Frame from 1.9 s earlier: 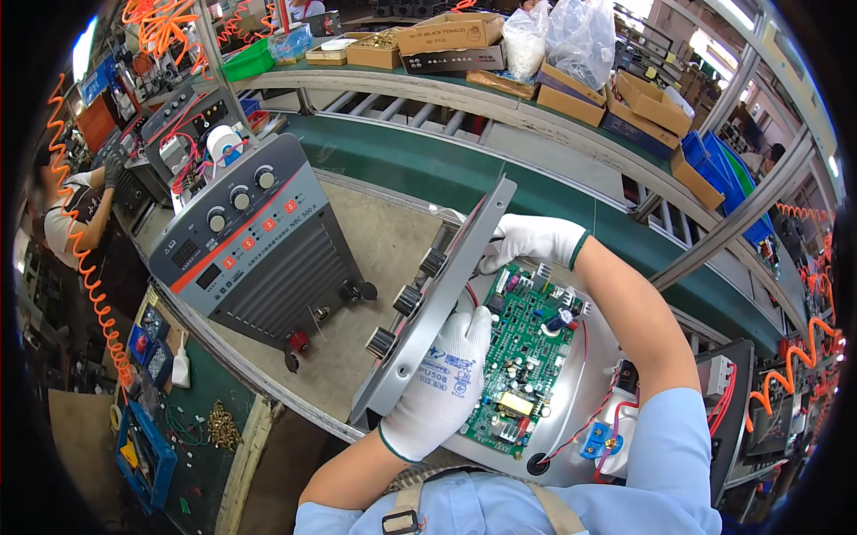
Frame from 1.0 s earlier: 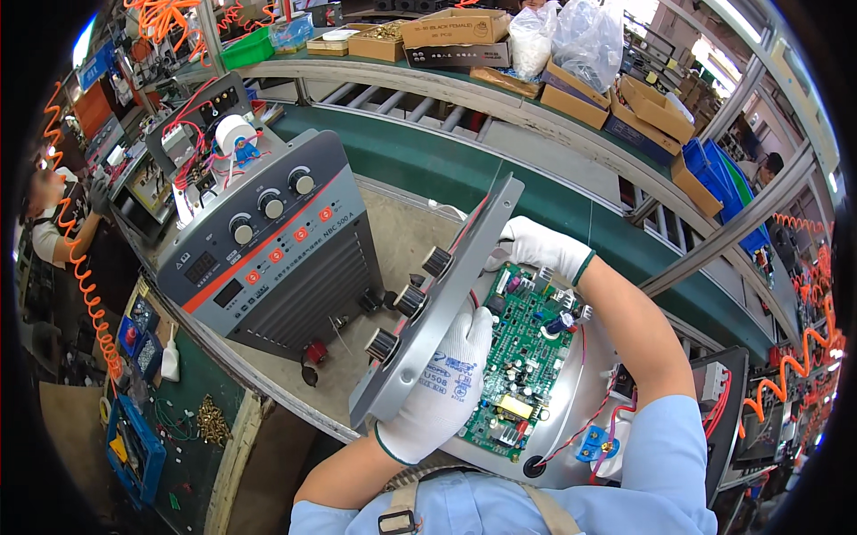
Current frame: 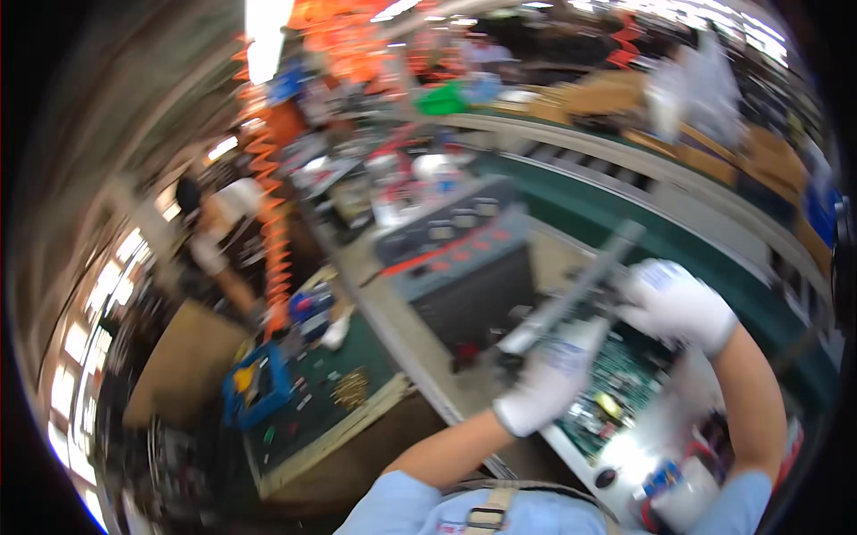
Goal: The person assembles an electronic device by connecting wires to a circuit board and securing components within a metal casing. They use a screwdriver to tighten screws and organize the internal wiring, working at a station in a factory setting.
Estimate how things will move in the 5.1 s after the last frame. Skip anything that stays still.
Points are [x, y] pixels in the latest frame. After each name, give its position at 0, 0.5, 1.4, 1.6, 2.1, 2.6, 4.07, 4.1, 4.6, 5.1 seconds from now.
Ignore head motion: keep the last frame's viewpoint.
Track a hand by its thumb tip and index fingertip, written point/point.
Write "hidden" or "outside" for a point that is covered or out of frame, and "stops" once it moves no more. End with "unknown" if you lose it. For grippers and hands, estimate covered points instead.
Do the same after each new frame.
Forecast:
thin black-sleeved lead with red tip: hidden hidden hidden hidden [704, 303] [714, 299] [686, 329] [686, 326] hidden hidden
left hand: [579, 348]/[599, 324] [602, 343]/[605, 333] [641, 300]/[641, 302] [638, 308]/[640, 298] [675, 329]/[676, 311] [700, 311]/[703, 299] [669, 320]/[676, 326] [671, 320]/[678, 326] [706, 282]/[706, 189] [519, 302]/[532, 260]
right hand: [628, 305]/[633, 300] [625, 308]/[624, 306] [670, 312]/[655, 297] [671, 310]/[664, 298] [722, 307]/[724, 293] [723, 314]/[725, 301] [683, 380]/[704, 356] [676, 377]/[699, 348] [711, 392]/[718, 381] [649, 386]/[649, 367]

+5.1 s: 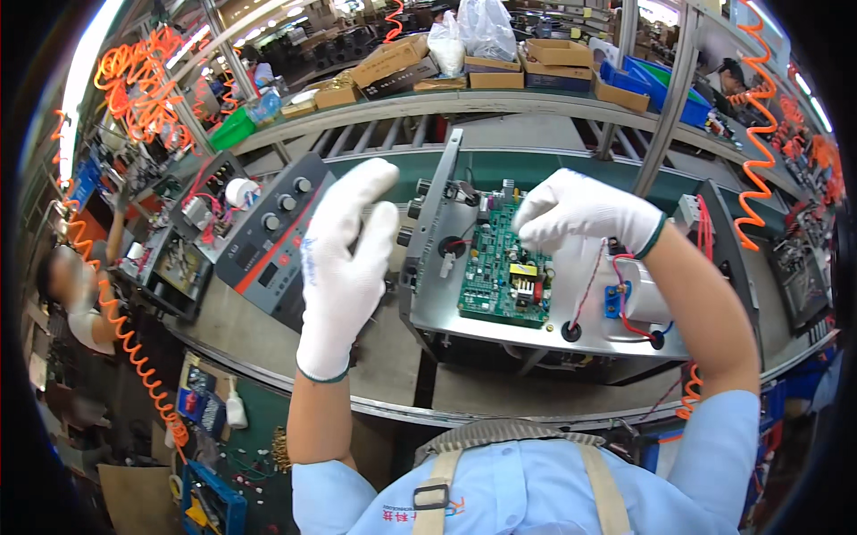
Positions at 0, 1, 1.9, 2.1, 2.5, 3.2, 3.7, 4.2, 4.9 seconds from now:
left hand: [381, 210]/[375, 165] [457, 226]/[470, 200] [267, 359]/[246, 354] [192, 405]/[182, 398] [145, 415]/[146, 412] [256, 406]/[266, 402] [119, 392]/[122, 363] [173, 385]/[184, 355] [296, 402]/[317, 365]
right hand: [543, 239]/[530, 229] [557, 243]/[568, 254] [572, 221]/[572, 228] [578, 231]/[574, 228] [573, 223]/[575, 215] [562, 190]/[566, 189] [587, 203]/[590, 206] [588, 188]/[594, 175] [503, 239]/[511, 211]

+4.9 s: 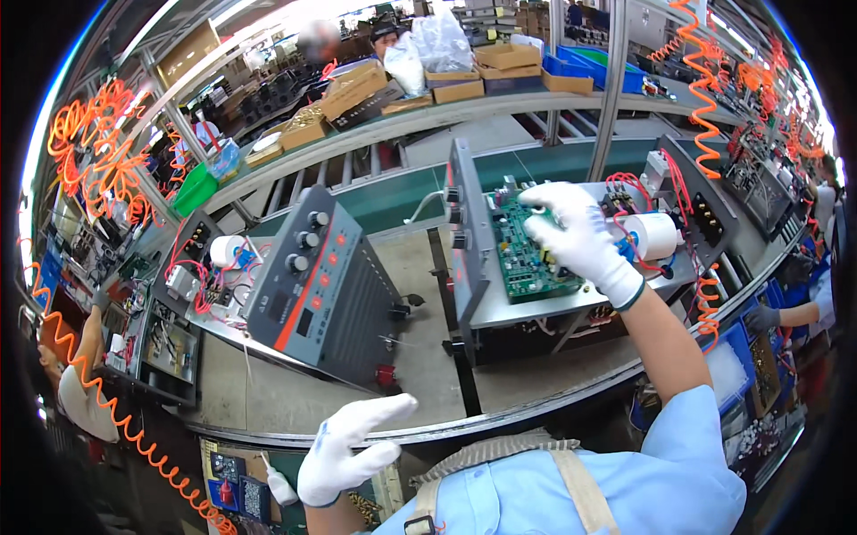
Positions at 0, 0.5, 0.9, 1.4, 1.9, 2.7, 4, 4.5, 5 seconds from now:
black-sleeved cable bundle with white connectors: [479, 248] [479, 248] [480, 235] [482, 217] [490, 224] [478, 222] [471, 208] [502, 226] [533, 244]
left hand: [398, 446]/[400, 400] [530, 374]/[515, 333] [493, 229]/[495, 180] [523, 181]/[511, 203] [540, 205]/[522, 215] [516, 177]/[506, 188] [502, 168]/[497, 181] [522, 219]/[517, 210] [541, 246]/[535, 227]
right hand: [532, 223]/[530, 198] [500, 222]/[509, 234] [507, 206]/[503, 218] [483, 364]/[487, 337] [450, 317]/[457, 304] [441, 304]/[443, 294] [471, 291]/[472, 279] [573, 203]/[559, 191] [547, 215]/[524, 215]

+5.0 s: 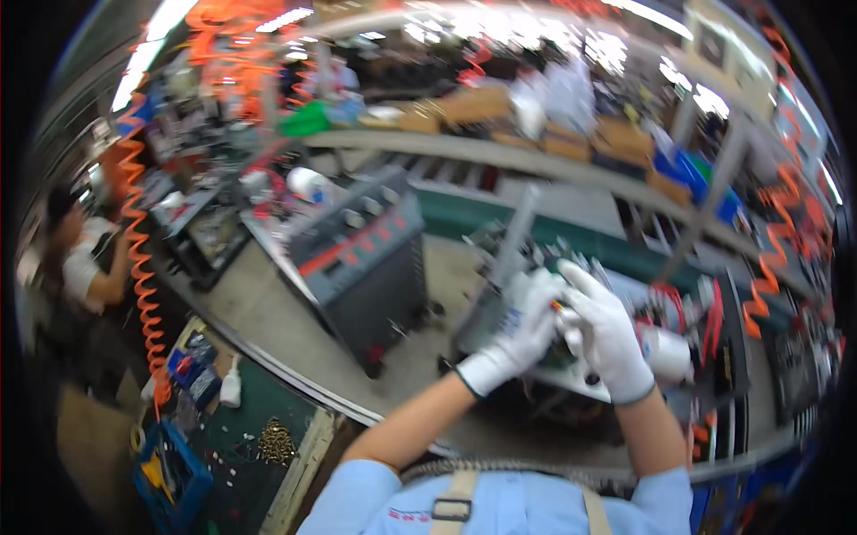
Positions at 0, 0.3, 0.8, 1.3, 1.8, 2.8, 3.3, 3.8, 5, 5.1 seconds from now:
black-sleeved cable bundle with white connectors: [558, 308] [565, 283] [571, 253] [570, 261] [569, 270] hidden hidden [571, 278] [514, 269] [512, 272]
left hand: [560, 311]/[564, 291] [551, 284]/[561, 264] [569, 262]/[568, 254] [569, 273]/[570, 271] [562, 273]/[572, 264] [542, 288]/[540, 286] [536, 301]/[543, 291] [562, 289]/[549, 290] [505, 254]/[500, 250] [501, 256]/[497, 252]
right hand: [577, 285]/[560, 276] [577, 272]/[557, 274] [605, 223]/[591, 220] [568, 256]/[554, 255] [596, 250]/[583, 239] [543, 260]/[549, 297] [551, 290]/[543, 282] [732, 304]/[730, 263] [702, 294]/[688, 266] [703, 295]/[689, 266]

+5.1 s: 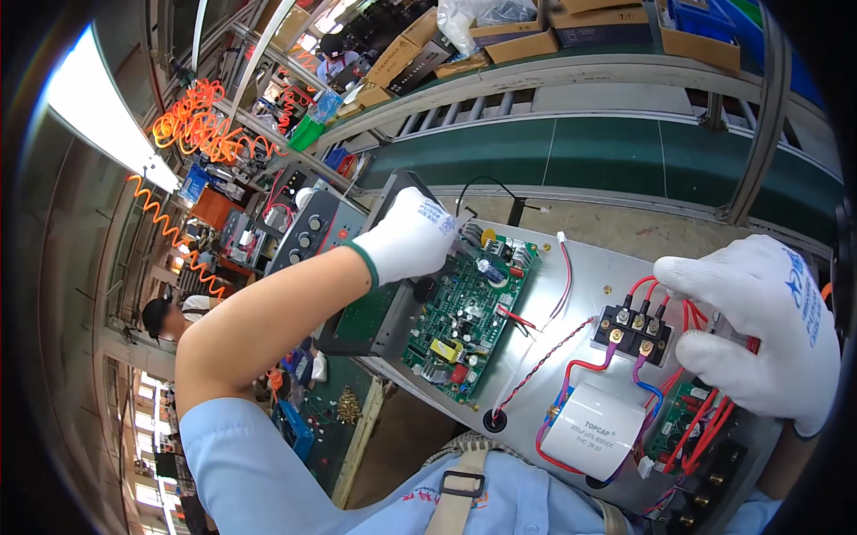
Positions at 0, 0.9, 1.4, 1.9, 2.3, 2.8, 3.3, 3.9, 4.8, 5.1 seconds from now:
black-sleeved cable bundle with white connectors: [439, 267] [432, 249] stops
left hand: [426, 251]/[426, 244] [421, 229]/[431, 210] [453, 199]/[452, 193] [455, 295]/[454, 285] [428, 284]/[409, 287] [423, 282]/[405, 281] [421, 287]/[407, 282] [426, 289]/[413, 284] [419, 294]/[412, 290] [486, 411]/[491, 371]
right hand: [700, 357]/[675, 282] [750, 205]/[747, 172] [741, 267]/[747, 235] [697, 231]/[699, 215] [680, 261]/[675, 244] [687, 288]/[667, 253] [705, 282]/[685, 236] [695, 272]/[676, 240] [703, 218]/[686, 194] [791, 191]/[770, 161]

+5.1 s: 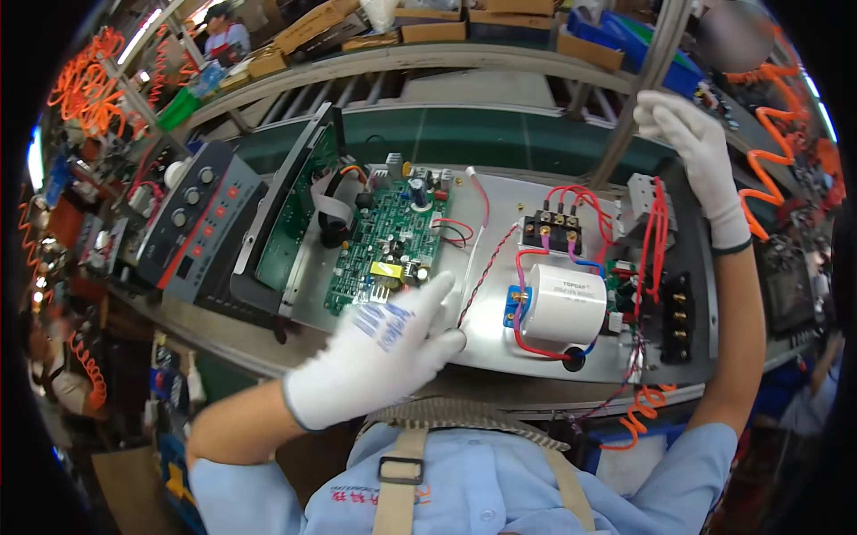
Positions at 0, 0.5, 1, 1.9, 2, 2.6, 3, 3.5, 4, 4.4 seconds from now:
twisted red-black wire with white plug: [485, 272] [444, 261] [492, 308] [457, 308] [454, 305] [394, 339] [398, 345] [363, 329] [433, 353] [369, 334]
left hand: [445, 330]/[439, 285] [371, 292]/[414, 267] [369, 255]/[401, 245] [394, 364]/[368, 326] [397, 366]/[395, 342] [312, 377]/[318, 357] [215, 420]/[222, 409] [329, 318]/[323, 265] [305, 341]/[317, 320] [332, 343]/[344, 319]
right hand: [658, 110]/[640, 100] [409, 367]/[422, 289] [455, 337]/[450, 304] [466, 309]/[460, 298] [463, 304]/[455, 294] [350, 376]/[334, 368] [381, 355]/[371, 345] [355, 345]/[360, 342] [372, 368]/[365, 338] [333, 353]/[325, 324]

